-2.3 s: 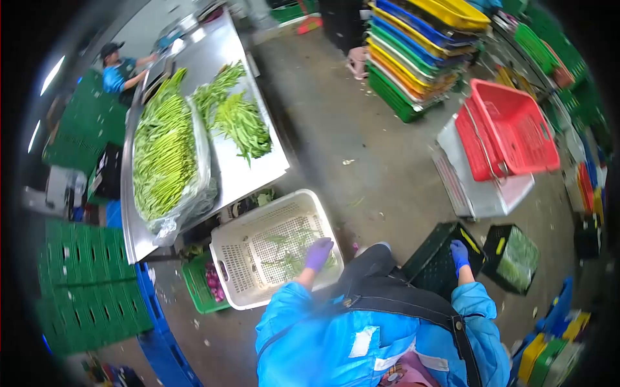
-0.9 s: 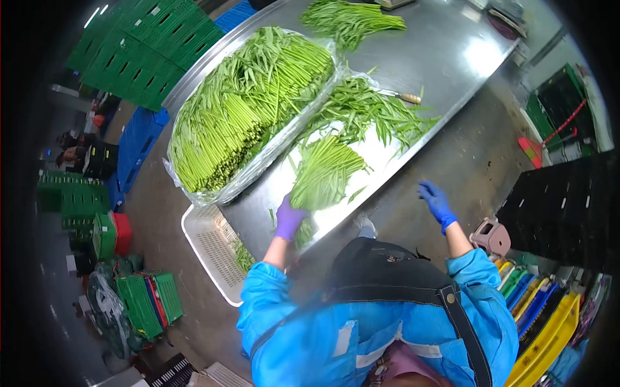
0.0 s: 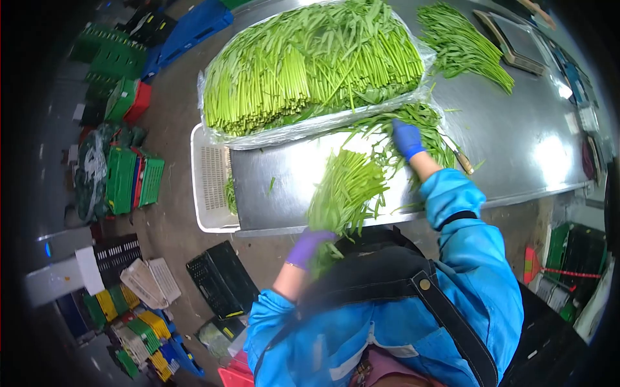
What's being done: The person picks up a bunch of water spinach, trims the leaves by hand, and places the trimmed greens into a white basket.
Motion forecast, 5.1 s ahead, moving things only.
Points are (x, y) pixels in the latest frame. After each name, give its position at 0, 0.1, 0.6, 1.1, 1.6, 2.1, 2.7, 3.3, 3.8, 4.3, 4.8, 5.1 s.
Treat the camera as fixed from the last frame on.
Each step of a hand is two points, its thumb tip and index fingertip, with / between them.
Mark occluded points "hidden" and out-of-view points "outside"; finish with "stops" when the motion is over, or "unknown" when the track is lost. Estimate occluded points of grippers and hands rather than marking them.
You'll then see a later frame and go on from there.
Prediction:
bunch of water spinach: (343, 195) (340, 197) (342, 196) (338, 198) (333, 195) (331, 193) (331, 191) (329, 194) (332, 194) (335, 196) stops
left hand: (334, 235)/(337, 223) (331, 239)/(334, 228) (330, 235)/(330, 219) (323, 234)/(321, 216) (324, 233)/(322, 214) (324, 231)/(323, 212) (326, 232)/(323, 209) (320, 233)/(318, 213) (321, 235)/(318, 213) stops
right hand: (387, 134)/(386, 129) (393, 125)/(394, 120) (372, 147)/(369, 136) (366, 171)/(370, 149) (346, 205)/(357, 165) (342, 205)/(346, 171) (342, 206)/(354, 166) (341, 199)/(341, 166) (353, 185)/(353, 155) (356, 176)/(361, 152) (352, 185)/(356, 155) (372, 171)/(381, 149)

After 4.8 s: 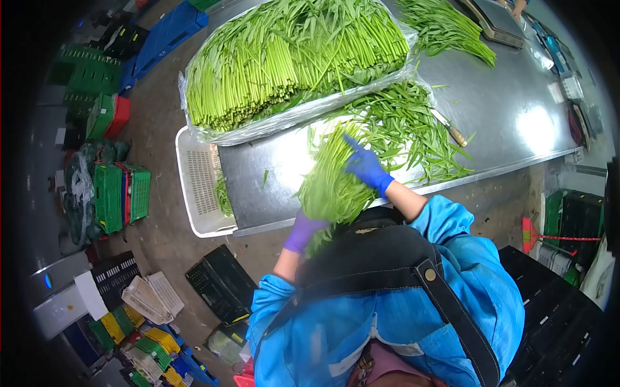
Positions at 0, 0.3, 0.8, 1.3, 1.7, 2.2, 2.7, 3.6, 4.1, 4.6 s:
bunch of water spinach: (334, 180) (337, 181) (335, 180) (338, 178) (344, 178) (347, 182) (349, 181) (347, 180) (342, 186) (344, 186)
right hand: (350, 167)/(351, 137) (369, 151)/(374, 129) (357, 168)/(364, 134) (354, 178)/(358, 144) (347, 180)/(352, 143) (359, 163)/(374, 130) (365, 161)/(363, 132) (345, 178)/(346, 137) (351, 183)/(351, 145) (355, 176)/(357, 139)

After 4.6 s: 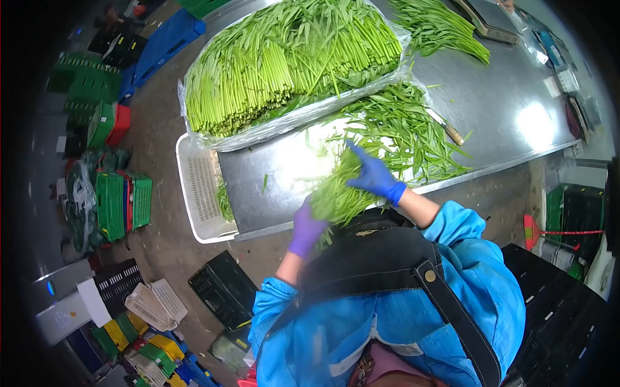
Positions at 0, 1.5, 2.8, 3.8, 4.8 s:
bunch of water spinach: (342, 188) (351, 186) (314, 176) (317, 191) (311, 183)
left hand: (329, 220)/(317, 194) (323, 220)/(317, 197) (292, 218)/(304, 215) (298, 242)/(307, 235) (294, 237)/(299, 219)
right hand: (353, 177)/(353, 141) (378, 168)/(388, 144) (374, 154)/(374, 147) (366, 118)/(369, 115) (351, 158)/(347, 116)

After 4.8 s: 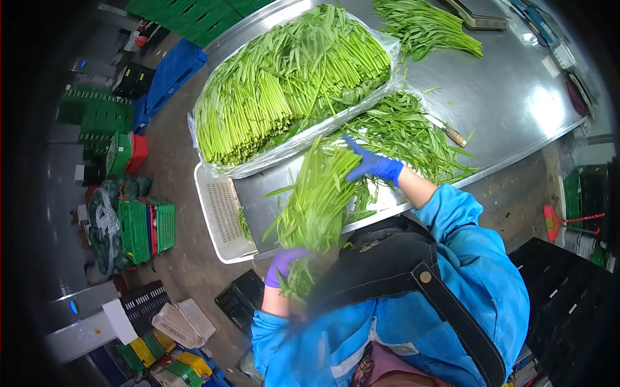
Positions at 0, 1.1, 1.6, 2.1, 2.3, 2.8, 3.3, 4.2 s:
bunch of water spinach: (315, 203) (308, 215) (309, 216) (305, 212) (301, 209) (307, 212) stops
left hand: (303, 254)/(308, 237) (299, 246)/(286, 225) (297, 244)/(289, 228) (292, 241)/(287, 225) (294, 242)/(288, 223) (296, 242)/(289, 220) (292, 244)/(287, 223) (292, 248)/(287, 228)
right hand: (349, 176)/(343, 136) (330, 192)/(326, 180) (331, 202)/(324, 191) (326, 197)/(320, 184) (320, 200)/(311, 175) (337, 190)/(322, 177) (318, 208)/(312, 195) (331, 197)/(336, 185)

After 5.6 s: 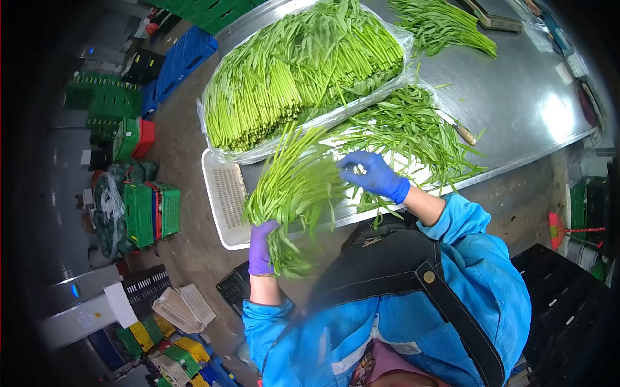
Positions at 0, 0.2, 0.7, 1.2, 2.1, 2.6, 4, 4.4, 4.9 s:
bunch of water spinach: (293, 192) (298, 193) (310, 201) (303, 192) (303, 192) (343, 222) (319, 188) (313, 189) (314, 193)
left hand: (276, 226)/(276, 205) (285, 226)/(286, 205) (285, 229)/(292, 221) (278, 223)/(285, 223) (278, 225)/(286, 215) (302, 247)/(316, 221) (337, 220)/(343, 210) (325, 233)/(330, 218) (334, 235)/(334, 219)
right hand: (345, 174)/(342, 164) (327, 198)/(321, 186) (369, 172)/(363, 170) (343, 180)/(346, 172) (368, 114)/(369, 88) (346, 194)/(338, 204) (345, 215)/(353, 217) (350, 210)/(345, 208) (341, 224)/(337, 217)

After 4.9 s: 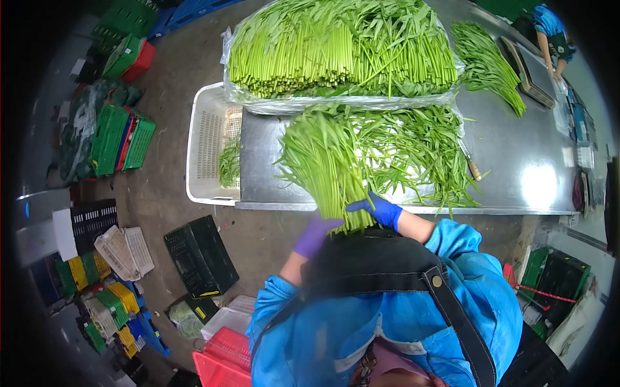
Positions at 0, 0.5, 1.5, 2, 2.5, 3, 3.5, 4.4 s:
bunch of water spinach: (329, 169) (333, 172) (329, 158) (342, 156) (333, 148) (336, 141) (335, 154) (338, 161)
left hand: (338, 219)/(341, 202) (335, 219)/(337, 206) (334, 208)/(335, 195) (328, 198)/(327, 186) (322, 205)/(325, 195) (335, 199)/(336, 187) (338, 205)/(340, 197) (340, 220)/(347, 204)
right hand: (348, 210)/(342, 202) (356, 198)/(345, 197) (362, 186)/(360, 178) (369, 177)/(365, 168) (354, 178)/(363, 166) (353, 185)/(352, 179) (351, 195)/(351, 187) (351, 199)/(360, 189)

